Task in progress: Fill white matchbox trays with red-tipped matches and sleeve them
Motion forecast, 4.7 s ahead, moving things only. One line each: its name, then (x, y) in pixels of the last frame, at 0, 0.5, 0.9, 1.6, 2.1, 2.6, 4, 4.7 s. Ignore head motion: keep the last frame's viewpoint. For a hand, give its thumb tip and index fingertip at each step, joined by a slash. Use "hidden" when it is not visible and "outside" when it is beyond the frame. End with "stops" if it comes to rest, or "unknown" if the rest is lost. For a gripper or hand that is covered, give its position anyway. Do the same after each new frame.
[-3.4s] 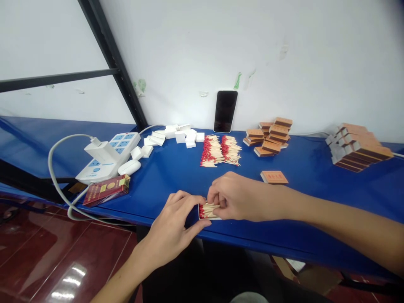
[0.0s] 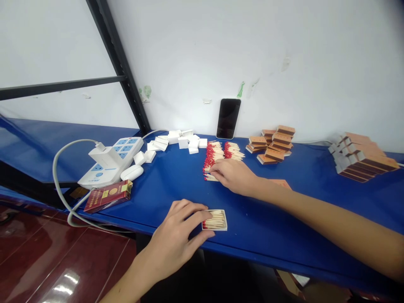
orange matchbox sleeve: (280, 183) (280, 183) (280, 183) (280, 183) (280, 183) (280, 183) (280, 183) (235, 223)
small bunch of red-tipped matches: (210, 177) (209, 181) (233, 199) (232, 200) (209, 215) (213, 217) hidden hidden
left hand: (211, 231)/(214, 218) (211, 231)/(214, 219) (211, 232)/(213, 219) (210, 229)/(212, 205) (211, 229)/(210, 209) (212, 231)/(214, 214) (210, 231)/(215, 219) (212, 231)/(215, 213)
right hand: (212, 171)/(214, 177) (213, 182)/(215, 183) (238, 201)/(245, 201) (236, 198)/(241, 204) (215, 225)/(217, 236) (222, 218)/(224, 224) (239, 198)/(233, 197) (232, 232)/(223, 205)

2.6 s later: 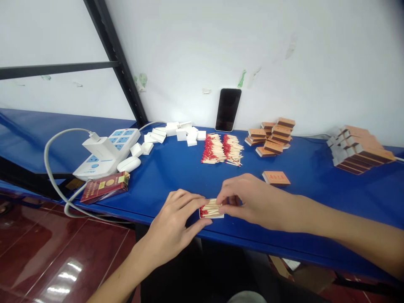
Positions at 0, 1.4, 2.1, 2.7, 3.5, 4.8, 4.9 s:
white matchbox tray: (211, 209) (213, 211) (211, 210) (195, 208) hidden hidden hidden
orange matchbox sleeve: (276, 178) (276, 178) (233, 212) (212, 211) (365, 176) (358, 175) (358, 175)
white matchbox tray: hidden hidden hidden hidden hidden (184, 137) (195, 153)
left hand: (210, 221)/(212, 204) (208, 220)/(214, 209) (210, 221)/(213, 203) (206, 224)/(210, 192) (210, 181)/(208, 169) (185, 144)/(188, 136) (191, 157)/(195, 149)
right hand: (221, 208)/(222, 214) (237, 189)/(231, 188) (230, 221)/(222, 195) (210, 222)/(200, 205) (355, 178)/(349, 173) (242, 169)/(234, 156) (239, 168)/(232, 157)

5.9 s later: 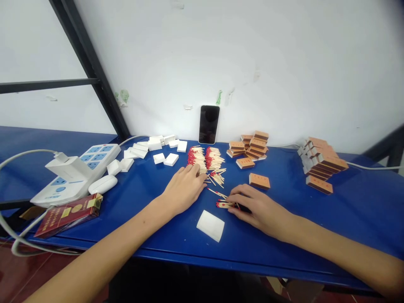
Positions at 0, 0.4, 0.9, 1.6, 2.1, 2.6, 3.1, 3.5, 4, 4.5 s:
white matchbox tray: (211, 225) (211, 225) (211, 225) (211, 225) (214, 227) (209, 229) (209, 231) (216, 233) stops
small bunch of red-tipped matches: (225, 205) (227, 202) (227, 202) (231, 202) (232, 202) (209, 229) (208, 236) (214, 240) stops
single red-tipped match: hidden hidden (189, 202) (222, 218) (216, 226) hidden hidden hidden hidden hidden
left hand: (205, 183)/(203, 181) (202, 181)/(200, 183) (182, 201)/(179, 207) (207, 215)/(209, 225) (210, 222)/(210, 227) (209, 237)/(211, 226) (208, 243)/(211, 235) (210, 243)/(215, 234) (211, 244)/(214, 236) (212, 246)/(214, 237)
right hand: (231, 210)/(224, 206) (246, 207)/(226, 195) (259, 206)/(236, 199) (245, 201)/(243, 206) (244, 197)/(241, 202) (216, 232)/(216, 234) (211, 235)/(213, 236) (241, 193)/(229, 193) (231, 189)/(234, 193) (219, 193)/(232, 198)

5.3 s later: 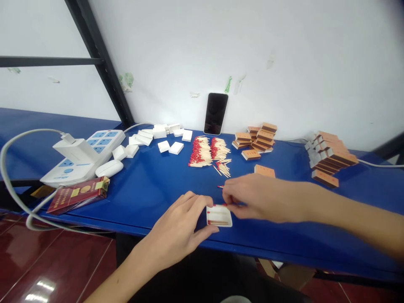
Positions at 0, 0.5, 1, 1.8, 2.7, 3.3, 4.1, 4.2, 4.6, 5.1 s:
white matchbox tray: (219, 216) (220, 218) (221, 217) (213, 219) (241, 211) (217, 222) stops
small bunch of red-tipped matches: hidden hidden (230, 193) (213, 215) hidden hidden hidden hidden hidden hidden
left hand: (213, 227)/(212, 213) (214, 228)/(211, 219) (214, 225)/(225, 217) (215, 227)/(216, 216) (216, 227)/(217, 214) (215, 232)/(223, 213) stops
right hand: (232, 208)/(236, 210) (219, 206)/(220, 213) (237, 190)/(236, 194) (219, 219)/(226, 224) (253, 217)/(243, 215) (240, 196)/(238, 196) (236, 188)/(233, 192) (234, 187)/(233, 191) (235, 191)/(236, 197) (233, 189)/(236, 195)

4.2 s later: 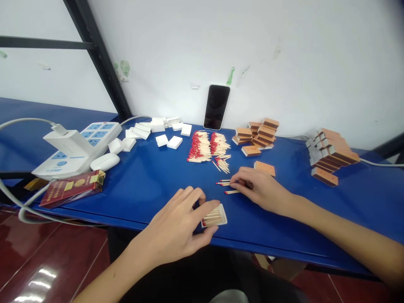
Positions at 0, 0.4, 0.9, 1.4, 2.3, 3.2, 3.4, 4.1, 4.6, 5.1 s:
white matchbox tray: (215, 216) (215, 216) (215, 215) (214, 214) (214, 213) (212, 207) (213, 207) (214, 211) stops
small bunch of red-tipped matches: (228, 185) (228, 187) (232, 191) (229, 196) (234, 197) hidden hidden hidden hidden hidden
single red-tipped match: hidden hidden hidden hidden (226, 186) (224, 186) (218, 201) hidden hidden hidden
single red-tipped match: hidden hidden hidden hidden hidden hidden hidden hidden (217, 167) (222, 178)
left hand: (213, 226)/(220, 207) (213, 225)/(220, 208) (213, 225)/(220, 207) (214, 224)/(218, 199) (214, 223)/(219, 191) (215, 220)/(214, 193) (214, 219)/(212, 190) (212, 221)/(207, 220) (212, 223)/(212, 211) (213, 223)/(213, 211)
right hand: (234, 183)/(232, 187) (234, 188)/(235, 193) (232, 185)/(235, 191) (231, 195)/(240, 198) (239, 200)/(243, 203) (230, 184)/(233, 190) (224, 199)/(225, 204) (224, 205)/(226, 211) (222, 169)/(224, 172) (228, 179)/(230, 183)

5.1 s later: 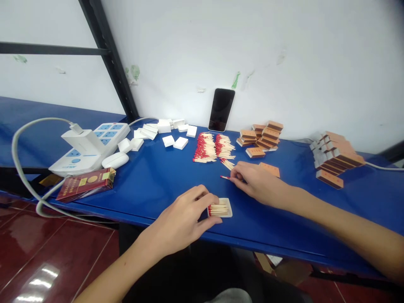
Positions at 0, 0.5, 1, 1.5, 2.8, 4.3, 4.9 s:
white matchbox tray: (220, 208) (212, 207) (220, 208) stops
single red-tipped match: hidden (243, 166) (240, 166) (234, 180) (229, 200) hidden hidden
small bunch of red-tipped matches: (228, 164) (228, 164) (228, 164) (228, 164) (228, 164) (226, 168) (219, 206)
left hand: (218, 220)/(219, 209) (216, 218)/(215, 201) (218, 219)/(219, 201) (219, 219)/(220, 200) (219, 220)/(220, 193) (218, 220)/(220, 202) (218, 220)/(218, 200)
right hand: (233, 178)/(235, 183) (220, 211)/(221, 218) (247, 164)/(243, 167) (243, 182)/(248, 186) (237, 200)/(240, 204) (229, 167)/(230, 172) (229, 212)/(234, 215)

